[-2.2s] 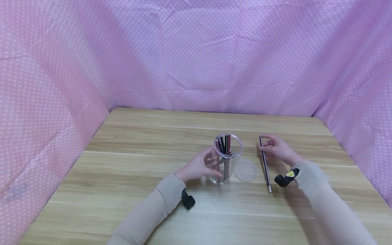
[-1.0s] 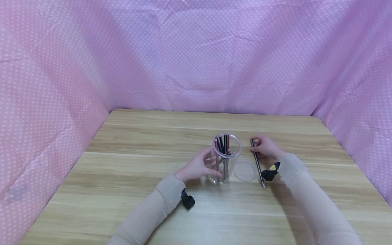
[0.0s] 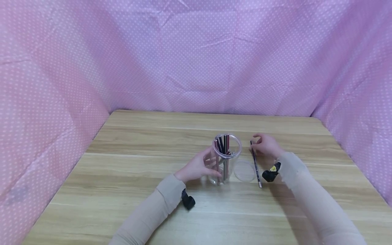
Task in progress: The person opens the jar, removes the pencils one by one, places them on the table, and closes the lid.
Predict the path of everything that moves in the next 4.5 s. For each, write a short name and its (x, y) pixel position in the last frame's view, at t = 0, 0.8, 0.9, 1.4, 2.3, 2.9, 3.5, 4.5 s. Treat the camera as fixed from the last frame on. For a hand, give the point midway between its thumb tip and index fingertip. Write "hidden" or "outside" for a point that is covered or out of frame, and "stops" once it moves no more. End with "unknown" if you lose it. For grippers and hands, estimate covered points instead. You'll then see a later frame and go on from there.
right hand: (252, 142) (241, 133) (240, 134) (232, 153) (231, 158) (229, 154) (224, 146) (218, 146)

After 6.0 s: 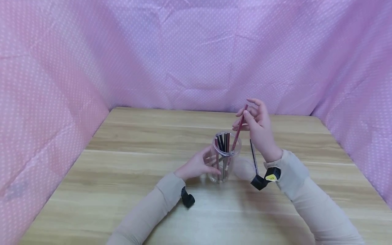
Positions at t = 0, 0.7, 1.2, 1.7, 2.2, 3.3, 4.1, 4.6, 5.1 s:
red striped pencil: (238, 131) (236, 131) (245, 124) (253, 131) (256, 154) (267, 161) (262, 160) stops
right hand: (244, 105) (239, 113) (259, 100) (262, 110) (256, 129) (262, 139) (256, 141) stops

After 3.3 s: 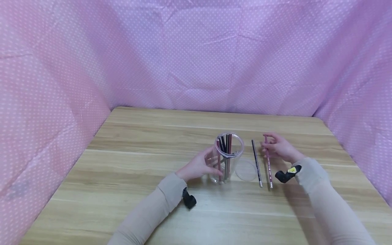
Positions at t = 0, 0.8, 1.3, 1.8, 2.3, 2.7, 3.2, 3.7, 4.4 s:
red striped pencil: (269, 162) (265, 161) (263, 162) (262, 163) (263, 164) (262, 164) (263, 163) (261, 163) (262, 169)
right hand: (264, 140) (258, 142) (256, 144) (256, 144) (256, 144) (256, 144) (258, 144) (257, 144) (259, 137)

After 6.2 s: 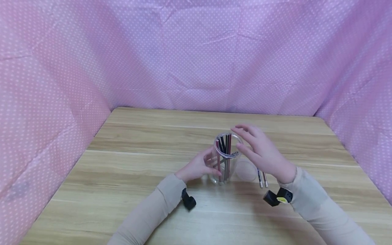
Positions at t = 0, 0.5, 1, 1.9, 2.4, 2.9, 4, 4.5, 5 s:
red striped pencil: (229, 150) (229, 150) (229, 150) (232, 163) (233, 163) (234, 160) (242, 138) (241, 135) (254, 127)
right hand: (233, 137) (230, 139) (230, 140) (228, 150) (229, 150) (234, 147) (251, 117) (246, 114) (271, 103)

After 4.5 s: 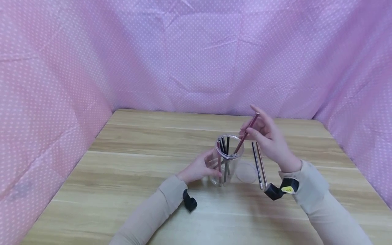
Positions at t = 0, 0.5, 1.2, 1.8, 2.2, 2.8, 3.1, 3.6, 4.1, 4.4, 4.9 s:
red striped pencil: (243, 137) (255, 131) (265, 137) (264, 148) (271, 158) (272, 164) (272, 164) stops
right hand: (249, 117) (273, 106) (273, 114) (265, 126) (266, 135) (265, 143) (264, 144) (261, 147) stops

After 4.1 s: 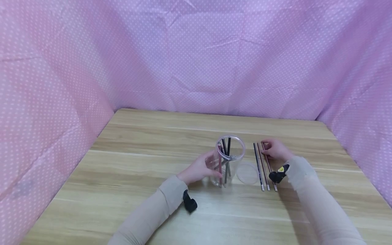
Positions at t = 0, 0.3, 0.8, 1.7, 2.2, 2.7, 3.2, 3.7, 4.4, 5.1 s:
red striped pencil: (269, 166) (268, 165) (268, 164) (268, 165) (268, 174) stops
right hand: (261, 149) (261, 148) (262, 148) (264, 147) (264, 140) (247, 145) (244, 145) (242, 147) (237, 143) (230, 145)

